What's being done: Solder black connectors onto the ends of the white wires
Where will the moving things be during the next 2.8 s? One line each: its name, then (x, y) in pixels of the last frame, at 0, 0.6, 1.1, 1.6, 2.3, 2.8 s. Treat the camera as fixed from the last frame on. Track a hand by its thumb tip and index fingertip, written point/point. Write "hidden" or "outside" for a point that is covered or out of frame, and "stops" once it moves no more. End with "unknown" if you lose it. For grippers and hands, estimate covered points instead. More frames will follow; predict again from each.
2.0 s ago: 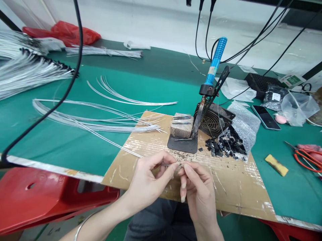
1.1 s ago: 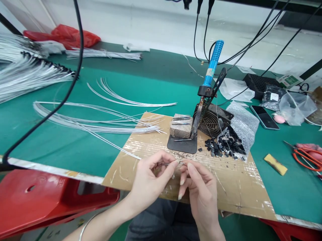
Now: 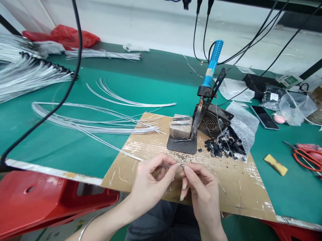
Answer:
pair of white wires: (104, 142) (103, 142) (104, 143) (92, 135) hidden hidden
left hand: (177, 165)/(177, 172) (177, 165)/(176, 172) (176, 163)/(176, 171) (161, 143)/(160, 147) (157, 104)/(156, 100) (155, 100)/(155, 96)
right hand: (186, 168)/(181, 170) (187, 169)/(182, 170) (186, 168)/(181, 170) (212, 166)/(202, 164) (208, 169)/(197, 169) (206, 169)/(196, 169)

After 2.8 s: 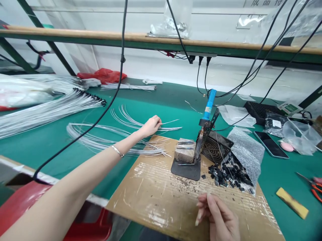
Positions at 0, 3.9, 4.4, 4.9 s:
pair of white wires: (137, 125) hidden hidden (139, 157)

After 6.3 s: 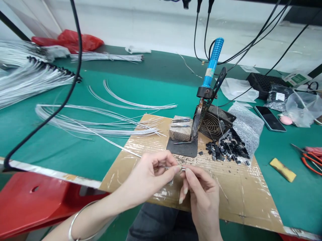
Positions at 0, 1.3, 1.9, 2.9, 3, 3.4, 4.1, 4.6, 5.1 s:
pair of white wires: (105, 139) (100, 138) (98, 140) (100, 141) (100, 141) (100, 140) (101, 141) (84, 127) hidden
left hand: (183, 168)/(176, 174) (181, 168)/(177, 175) (181, 167)/(178, 173) (179, 167)/(177, 175) (180, 168)/(177, 175) (180, 169)/(177, 176) (179, 166)/(177, 173) (153, 121)/(152, 124) (155, 104)/(153, 103)
right hand: (187, 172)/(182, 169) (187, 171)/(182, 172) (188, 171)/(182, 170) (187, 172)/(183, 173) (187, 172)/(183, 174) (188, 173)/(184, 175) (185, 170)/(181, 171) (222, 171)/(213, 168) (216, 174)/(211, 172)

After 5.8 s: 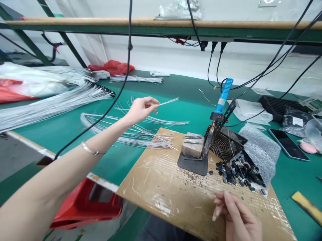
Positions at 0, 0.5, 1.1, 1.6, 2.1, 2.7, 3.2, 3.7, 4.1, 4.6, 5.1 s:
pair of white wires: (126, 111) (121, 149) (123, 155) (122, 158) (125, 156) stops
left hand: (161, 107)/(158, 108) (154, 183)/(147, 186) (182, 199)/(178, 206) (185, 184)/(178, 189) (187, 184)/(182, 191) (188, 187)/(183, 196) (189, 191)/(182, 198) (186, 187)/(184, 195) (186, 186)/(186, 195) (188, 186)/(187, 195) (187, 183)/(187, 192)
right hand: (224, 199)/(218, 196) (188, 196)/(182, 206) (185, 198)/(182, 217) (199, 188)/(192, 191) (191, 188)/(187, 184) (191, 190)/(187, 192) (191, 192)/(187, 192) (193, 190)/(188, 190) (193, 190)/(189, 190) (196, 187)/(191, 184) (194, 188)/(191, 186)

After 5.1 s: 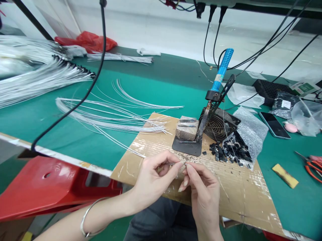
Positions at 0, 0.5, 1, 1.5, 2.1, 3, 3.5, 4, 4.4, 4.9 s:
pair of white wires: (115, 139) (115, 139) (115, 139) (108, 139) (116, 139) (116, 138) (105, 138) (45, 210) (57, 204) (129, 169)
left hand: (182, 163)/(181, 171) (182, 165)/(180, 174) (182, 164)/(181, 172) (176, 156)/(176, 163) (174, 166)/(175, 170) (174, 167)/(174, 174) (179, 166)/(176, 172) outside outside (196, 230)/(185, 237)
right hand: (188, 167)/(185, 165) (189, 168)/(185, 172) (190, 168)/(186, 167) (201, 167)/(192, 163) (132, 110)/(134, 106) (109, 88)/(130, 99) (247, 162)/(243, 172) unknown

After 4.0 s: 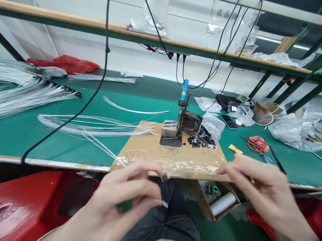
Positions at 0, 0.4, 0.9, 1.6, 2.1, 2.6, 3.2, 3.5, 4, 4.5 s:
pair of white wires: (103, 147) (101, 152) (132, 146) (137, 131) (137, 129) (133, 128) (131, 130) (130, 129) (131, 129) (135, 128)
thin solder wire: hidden hidden hidden (185, 150) (192, 141) hidden hidden hidden hidden hidden
bunch of black connectors: (198, 141) (198, 141) (198, 141) (198, 141) (198, 141) (198, 141) (193, 143) (193, 139) (193, 132) (193, 132)
left hand: (154, 189)/(157, 201) (172, 185)/(167, 196) (177, 177)/(171, 187) (182, 160)/(178, 167) (179, 155)/(175, 162) (174, 146)/(171, 153) (173, 149)/(170, 157) (172, 146)/(170, 153) (172, 143)/(171, 149) (172, 143)/(171, 148)
right hand: (226, 172)/(223, 180) (229, 180)/(242, 201) (207, 190)/(186, 187) (198, 142)/(182, 159) (196, 139)/(183, 151) (202, 141)/(194, 142) (193, 148)/(189, 142) (189, 151)/(186, 145) (214, 148)/(206, 147) (212, 150)/(208, 146)

